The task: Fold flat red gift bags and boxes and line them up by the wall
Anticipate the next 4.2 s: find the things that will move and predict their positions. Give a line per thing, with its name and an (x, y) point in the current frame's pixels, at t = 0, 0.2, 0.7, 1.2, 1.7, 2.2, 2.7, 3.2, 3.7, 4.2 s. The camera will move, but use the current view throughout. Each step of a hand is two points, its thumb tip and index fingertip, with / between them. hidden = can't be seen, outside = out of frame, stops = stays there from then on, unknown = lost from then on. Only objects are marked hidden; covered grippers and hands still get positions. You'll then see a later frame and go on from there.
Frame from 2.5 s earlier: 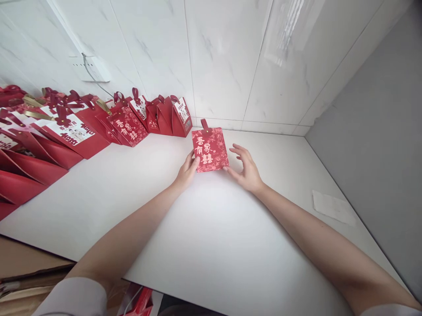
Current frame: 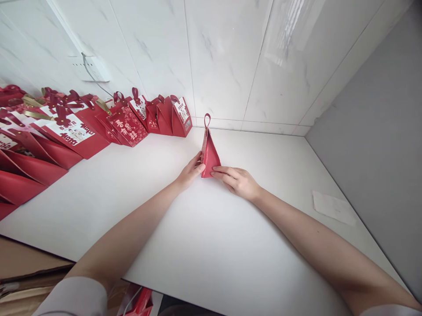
red patterned gift box with ribbon loop: (210, 158) (211, 159) (210, 158) (213, 157) (214, 153) (208, 149) (206, 152) (209, 152) (209, 151) (205, 146)
left hand: (205, 163)/(207, 151) (206, 167)/(209, 152) (209, 175)/(202, 149) (212, 179)/(197, 146) (204, 170)/(199, 147) (203, 169)/(188, 139) (201, 173)/(187, 140) (202, 173)/(189, 141) (204, 172)/(191, 141) (206, 170)/(188, 141)
right hand: (224, 178)/(210, 174) (224, 178)/(210, 175) (221, 182)/(210, 178) (225, 179)/(216, 176) (241, 155)/(239, 146) (234, 159)/(236, 155) (226, 168)/(231, 150) (226, 167)/(228, 161) (230, 163)/(232, 160) (227, 170)/(227, 149)

